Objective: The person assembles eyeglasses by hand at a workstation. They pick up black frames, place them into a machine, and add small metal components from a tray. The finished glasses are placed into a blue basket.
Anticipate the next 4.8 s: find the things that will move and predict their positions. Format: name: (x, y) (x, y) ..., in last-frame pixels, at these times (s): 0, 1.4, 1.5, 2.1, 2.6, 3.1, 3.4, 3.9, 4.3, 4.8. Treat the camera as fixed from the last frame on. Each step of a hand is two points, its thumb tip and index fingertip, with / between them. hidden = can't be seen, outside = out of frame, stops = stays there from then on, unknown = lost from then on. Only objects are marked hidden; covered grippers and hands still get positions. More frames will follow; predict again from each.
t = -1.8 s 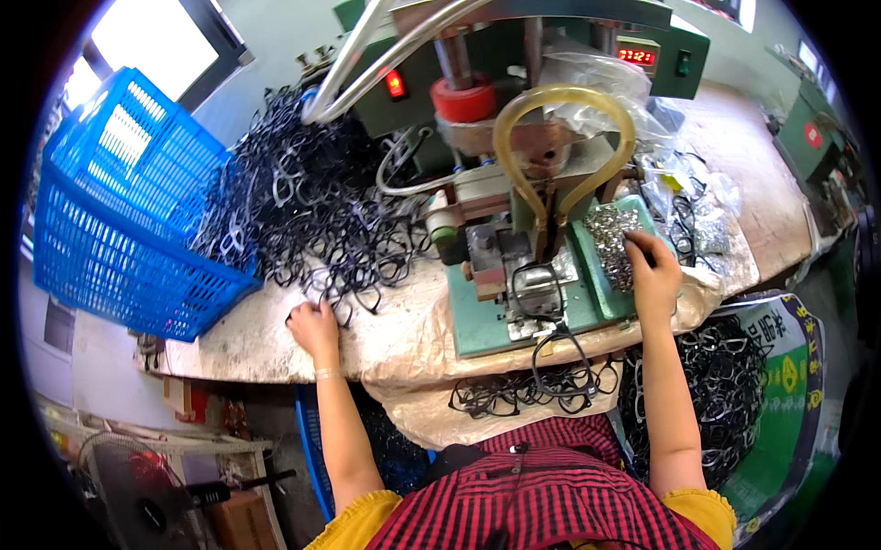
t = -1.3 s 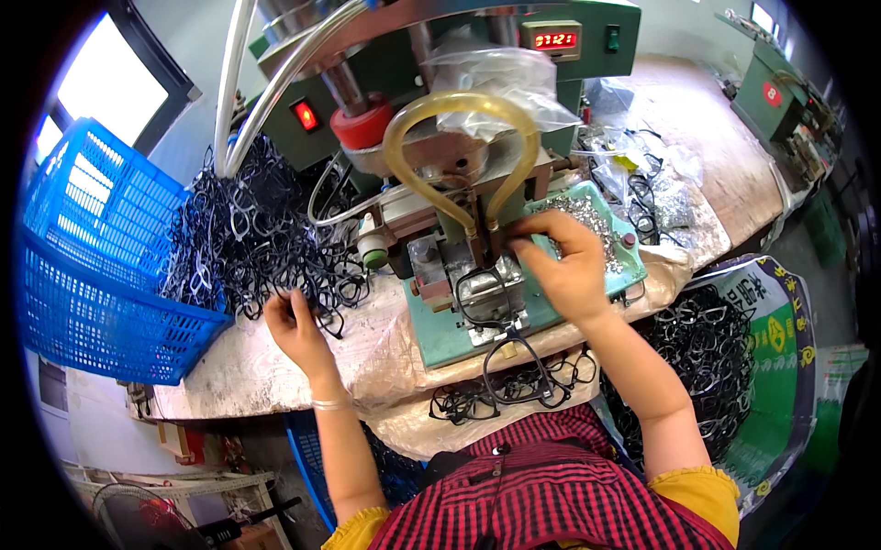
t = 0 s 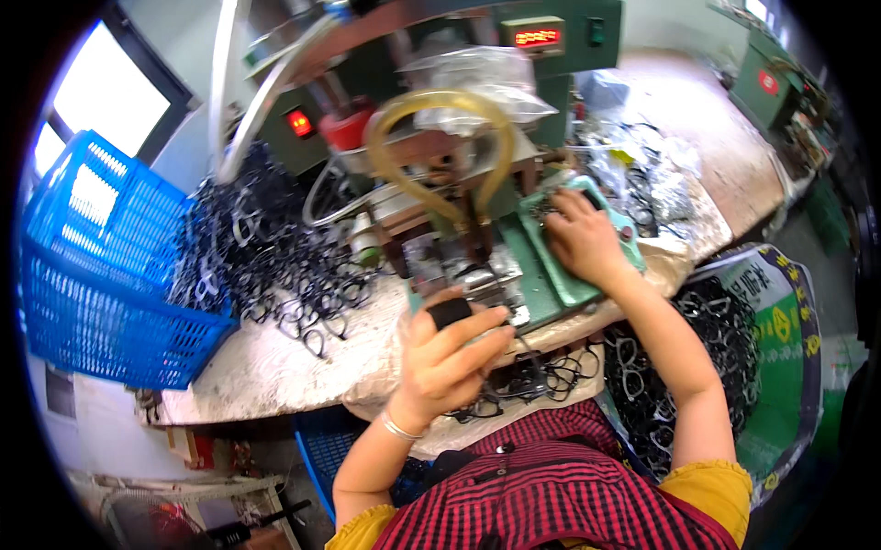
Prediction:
black eyeglass frame: (303, 334) (352, 328) (339, 308) (507, 328) (499, 327) (499, 329) (499, 329) (499, 329) hidden hidden
black eyeglass frame: hidden hidden hidden hidden (323, 322) (323, 322) (323, 322) (356, 320) (308, 253) (505, 330)
left hand: (500, 349)/(507, 332) (331, 314)/(331, 313) (329, 307)/(329, 298) (505, 340)/(511, 328) (495, 364)/(495, 345) (314, 325)/(312, 316) (331, 325)/(332, 318) (350, 312)/(354, 308) (315, 280)/(319, 251) (507, 340)/(518, 327)
right hand: (560, 236)/(556, 221) (504, 250)/(510, 222) (502, 251)/(512, 215) (566, 239)/(568, 220) (573, 222)/(574, 215) (561, 227)/(560, 216) (620, 258)/(622, 247) (501, 252)/(512, 221) (486, 259)/(499, 212) (584, 243)/(587, 232)

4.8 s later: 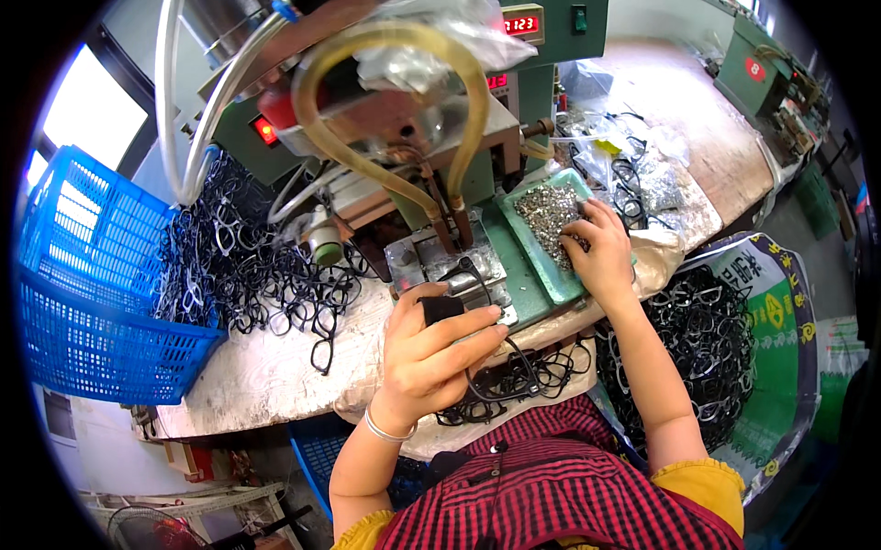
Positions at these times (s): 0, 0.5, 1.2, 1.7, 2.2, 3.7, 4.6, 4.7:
black eyeglass frame: hidden hidden hidden (325, 320) (384, 362) (497, 331) hidden hidden
black eyeglass frame: (324, 340) (324, 340) (324, 340) (324, 340) (324, 340) (324, 340) (444, 399) (465, 395)
left hand: (491, 344)/(501, 331) (334, 389)/(326, 379) (318, 323)/(322, 315) (314, 311)/(315, 316) (423, 329)/(417, 319) (331, 349)/(317, 340) (412, 350)/(451, 365) (431, 341)/(467, 356)
right hand: (567, 236)/(569, 224) (578, 226)/(576, 221) (590, 243)/(589, 234) (481, 248)/(489, 219) (489, 267)/(484, 220) (608, 248)/(608, 239) (480, 279)/(481, 213) (491, 268)/(489, 214)

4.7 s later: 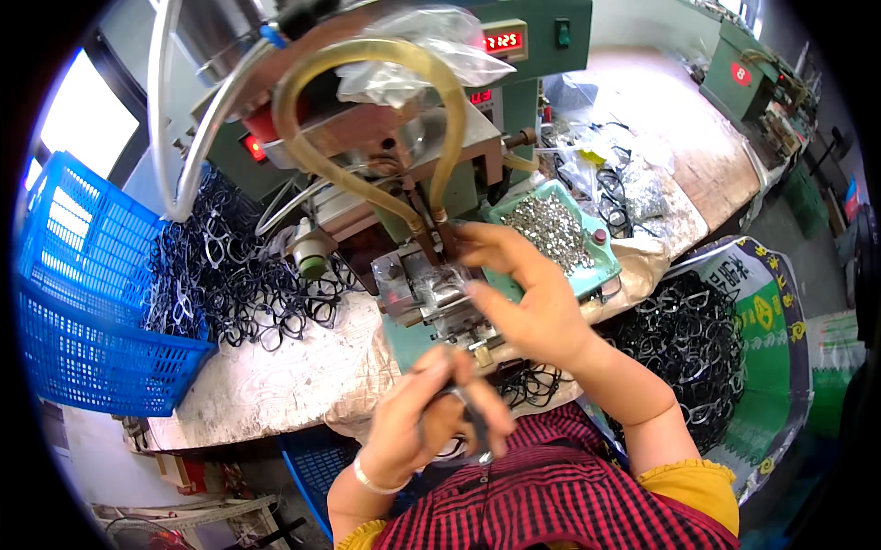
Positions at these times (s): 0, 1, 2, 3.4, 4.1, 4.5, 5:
black eyeglass frame: (454, 406) (471, 347) (471, 347) hidden hidden hidden hidden
black eyeglass frame: hidden hidden (314, 328) (469, 347) (469, 347) (469, 347) hidden
black eyeglass frame: hidden hidden hidden hidden (265, 325) (329, 345) (468, 379)
left hand: (420, 354)/(455, 368) (286, 341)/(285, 338) (291, 321)/(298, 321) (253, 347)/(250, 333) (258, 321)/(272, 317) (294, 332)/(316, 341) (451, 337)/(473, 356)
right hand: (477, 282)/(475, 229) (562, 226)/(561, 221) (468, 263)/(476, 230) (545, 232)/(547, 226) (536, 258)/(533, 247) (468, 264)/(477, 231) (495, 266)/(492, 237)

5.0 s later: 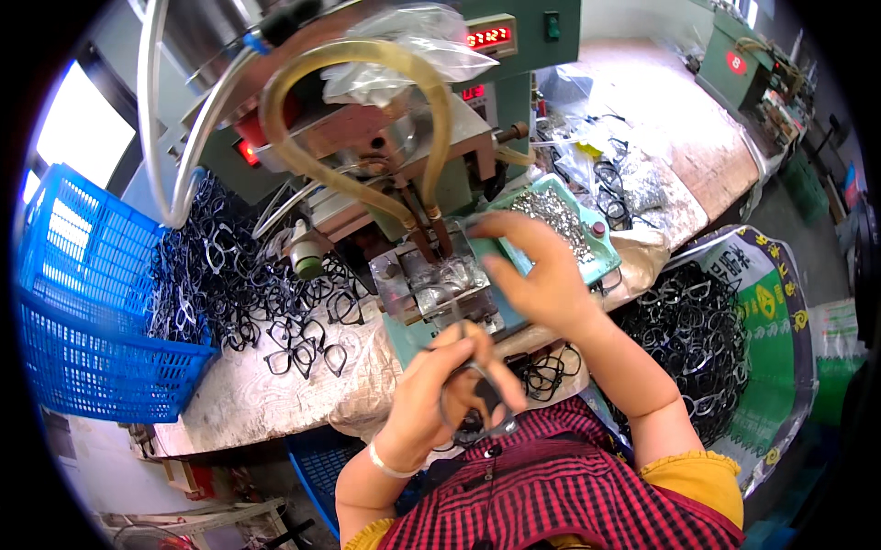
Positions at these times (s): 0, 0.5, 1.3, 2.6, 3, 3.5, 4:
black eyeglass frame: (471, 374) (493, 330) (482, 336) hidden hidden hidden hidden
black eyeglass frame: hidden hidden (290, 334) (480, 341) stops
black eyeglass frame: hidden hidden hidden (292, 365) (292, 365) (292, 365) (275, 371)
left hand: (450, 333)/(473, 351) (474, 316)/(498, 333) (299, 340)/(290, 346) (474, 358)/(485, 343) (476, 354)/(479, 344) (246, 379)/(226, 358) (283, 376)/(277, 362)
right hand: (494, 261)/(490, 231) (557, 232)/(559, 224) (566, 235)/(566, 226) (541, 243)/(545, 226) (526, 243)/(523, 230) (548, 215)/(547, 208) (591, 250)/(588, 240)

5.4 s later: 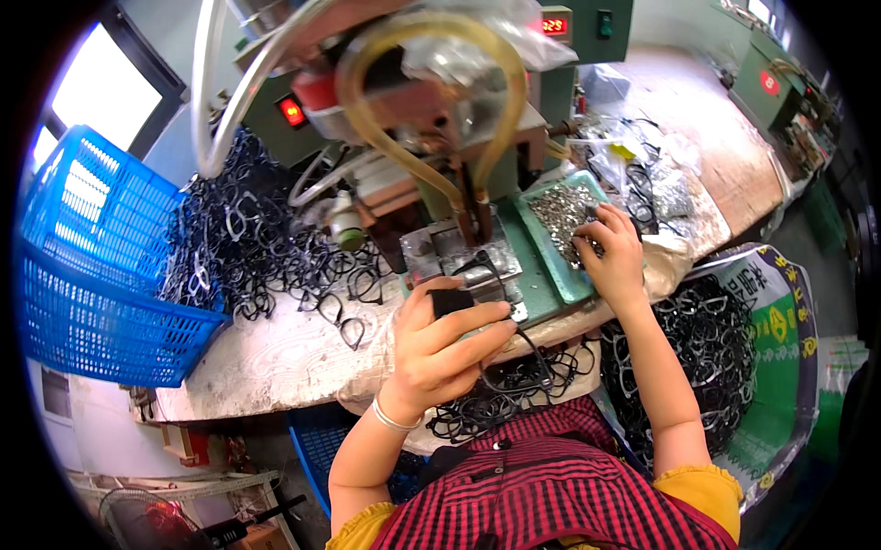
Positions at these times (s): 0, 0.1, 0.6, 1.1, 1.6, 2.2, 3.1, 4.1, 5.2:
black eyeglass frame: (341, 319) (341, 319) (341, 319) (339, 348) (352, 316) (425, 354) (499, 329) (499, 329) hidden
black eyeglass frame: hidden hidden hidden hidden hidden hidden hidden (314, 267) (496, 324)
left hand: (503, 340)/(509, 328) (501, 339)/(507, 327) (270, 346)/(268, 335) (341, 332)/(341, 339) (332, 302)/(333, 297) (433, 320)/(451, 309) (317, 306)/(311, 297) (320, 262)/(317, 266) (498, 338)/(510, 324)
right hand: (578, 243)/(581, 234) (564, 242)/(564, 232) (603, 225)/(603, 215) (619, 253)/(621, 243) (498, 247)/(504, 224) (515, 261)/(512, 219) (607, 235)/(605, 228) (503, 241)/(514, 204) (553, 223)/(553, 213)

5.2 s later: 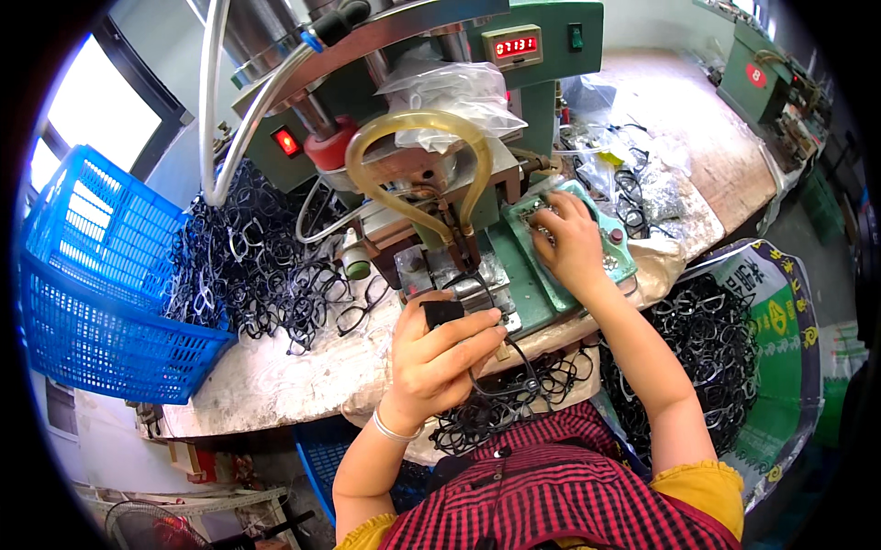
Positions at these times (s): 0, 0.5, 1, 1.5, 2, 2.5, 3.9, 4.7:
black eyeglass frame: (361, 305) (361, 305) (339, 322) (343, 340) (432, 343) (480, 318) (488, 334) hidden
black eyeglass frame: hidden hidden hidden hidden hidden hidden (368, 349) (489, 349)
left hand: (492, 347)/(501, 333) (313, 350)/(309, 345) (340, 336)/(334, 336) (311, 324)/(328, 333) (468, 344)/(428, 354) (548, 372)/(509, 373) (365, 332)/(366, 337) (483, 354)/(491, 341)
right hand: (545, 234)/(545, 224) (584, 229)/(582, 221) (613, 266)/(614, 256) (490, 256)/(494, 231) (494, 276)/(491, 226) (556, 251)/(560, 238) (497, 253)/(497, 238) (542, 255)/(541, 233)

